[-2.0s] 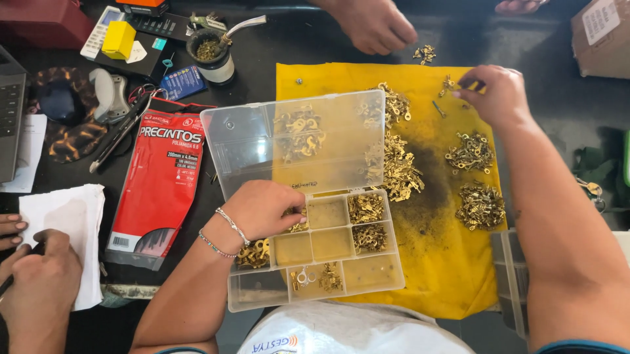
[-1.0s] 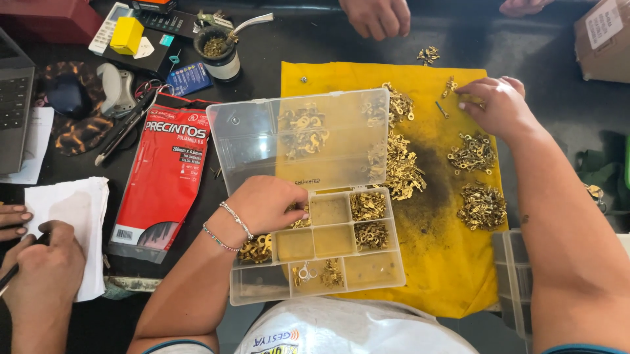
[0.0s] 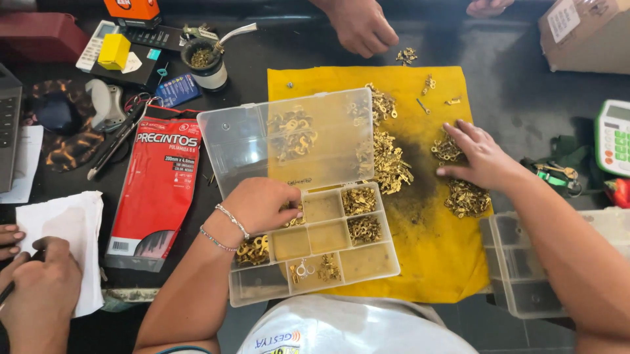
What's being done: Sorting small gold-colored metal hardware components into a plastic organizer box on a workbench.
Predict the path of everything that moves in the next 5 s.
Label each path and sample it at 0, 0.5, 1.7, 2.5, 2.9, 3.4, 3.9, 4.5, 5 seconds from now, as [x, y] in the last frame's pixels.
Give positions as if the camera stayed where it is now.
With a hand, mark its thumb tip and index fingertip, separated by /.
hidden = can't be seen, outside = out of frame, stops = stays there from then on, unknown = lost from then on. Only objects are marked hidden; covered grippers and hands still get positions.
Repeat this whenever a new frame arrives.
right hand: [440, 172]/[446, 124] [436, 163]/[436, 131] [401, 266]/[396, 252] [407, 264]/[398, 250] [461, 217]/[442, 204] [430, 132]/[429, 128] [359, 221]/[353, 220] [406, 238]/[394, 226] [517, 224]/[515, 203]

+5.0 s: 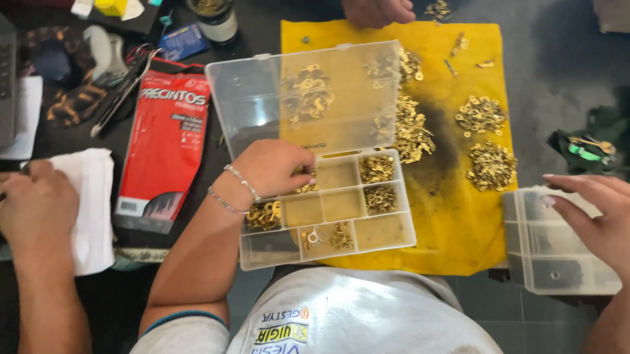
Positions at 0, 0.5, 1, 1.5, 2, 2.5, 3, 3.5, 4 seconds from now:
left hand: [311, 179]/[302, 176] [308, 180]/[299, 178] [310, 174]/[303, 174] [317, 156]/[308, 155] stops
right hand: [548, 198]/[548, 177] [529, 214]/[532, 194] [474, 196]/[466, 175] [427, 183]/[425, 163] outside outside outside outside outside

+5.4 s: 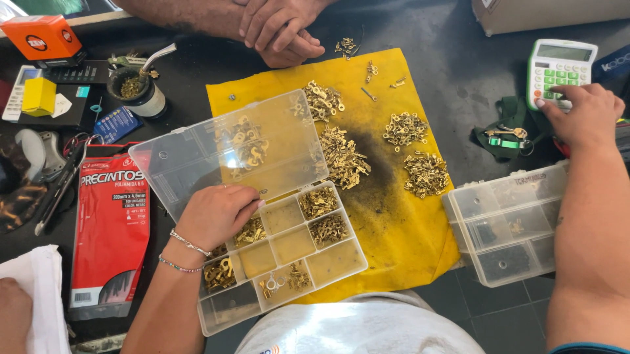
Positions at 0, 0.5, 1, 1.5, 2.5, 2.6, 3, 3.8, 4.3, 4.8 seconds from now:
right hand: [540, 100]/[555, 88] [540, 100]/[555, 88] [540, 99]/[556, 87] [544, 96]/[547, 93] [543, 98]/[545, 95] [544, 98]/[542, 95] [543, 98]/[543, 95] [542, 99]/[544, 96] [544, 97]/[547, 95] [582, 100]/[589, 82]

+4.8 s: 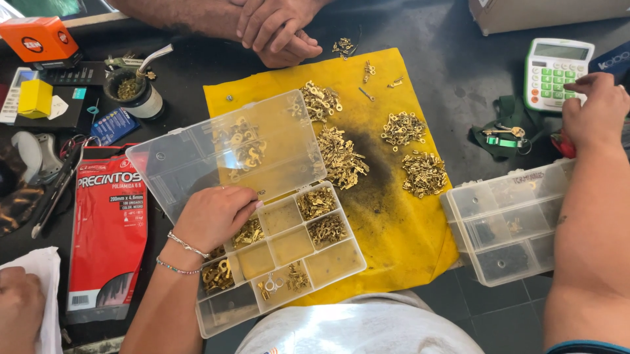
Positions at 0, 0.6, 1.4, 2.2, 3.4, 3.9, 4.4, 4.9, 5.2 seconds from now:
right hand: [578, 100]/[585, 82] [568, 105]/[582, 86] [565, 115]/[551, 99] [579, 100]/[586, 87] [586, 112]/[570, 106] [562, 111]/[542, 105] [560, 111]/[543, 105] [436, 133]/[423, 120] [378, 153]/[374, 141]

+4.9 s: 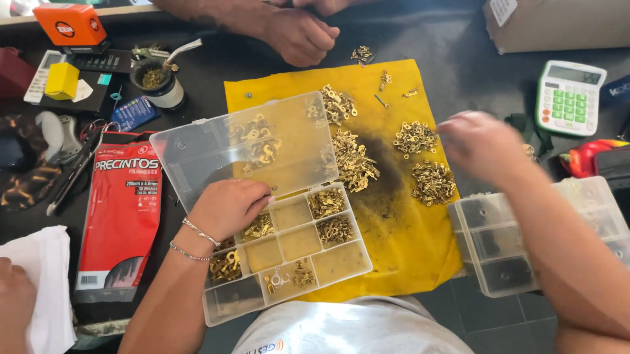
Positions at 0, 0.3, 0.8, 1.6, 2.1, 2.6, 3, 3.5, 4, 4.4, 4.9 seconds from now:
flat brass terminal: hidden hidden hidden hidden [277, 206] [295, 238] hidden hidden hidden hidden hidden
small brass ring terminal: hidden hidden hidden hidden hidden hidden hidden hidden [375, 162] [372, 163] [349, 204]
left hand: [268, 198]/[262, 200] [267, 198]/[264, 198] [268, 198]/[265, 197] [273, 195]/[260, 199] [283, 212]/[282, 203] [281, 236]/[274, 239] [243, 231]/[233, 236] [260, 228]/[259, 197] [291, 220]/[294, 197] [324, 217]/[324, 187] [321, 211]/[318, 207]
right hand: [448, 144]/[436, 131] [389, 160]/[386, 147] [371, 165]/[371, 153] [380, 158]/[378, 153] [353, 209]/[364, 200] [332, 240]/[342, 242] [377, 179]/[376, 154] [378, 174]/[378, 159] [380, 166]/[380, 160] [377, 168]/[378, 159] [353, 212]/[349, 198]

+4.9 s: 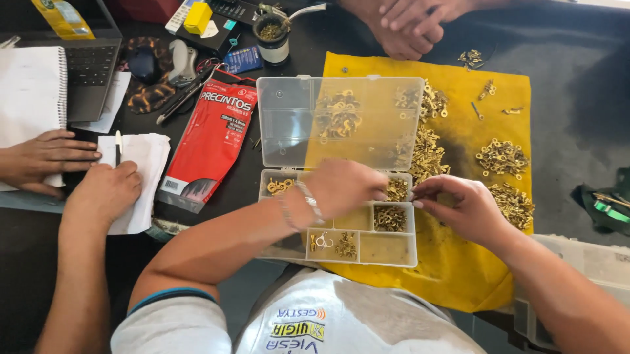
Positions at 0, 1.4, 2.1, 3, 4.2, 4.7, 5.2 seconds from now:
left hand: [383, 195]/[380, 191] [313, 182]/[311, 175] [378, 190]/[378, 178] [429, 165]/[428, 161] [406, 190]/[408, 168] [410, 170]/[401, 166] [338, 181]/[333, 168]
right hand: [414, 206]/[415, 192] [440, 173]/[444, 160] [447, 165]/[448, 156] [440, 161]/[442, 154] [427, 186]/[426, 177] [420, 195]/[419, 185] [427, 188]/[427, 179]

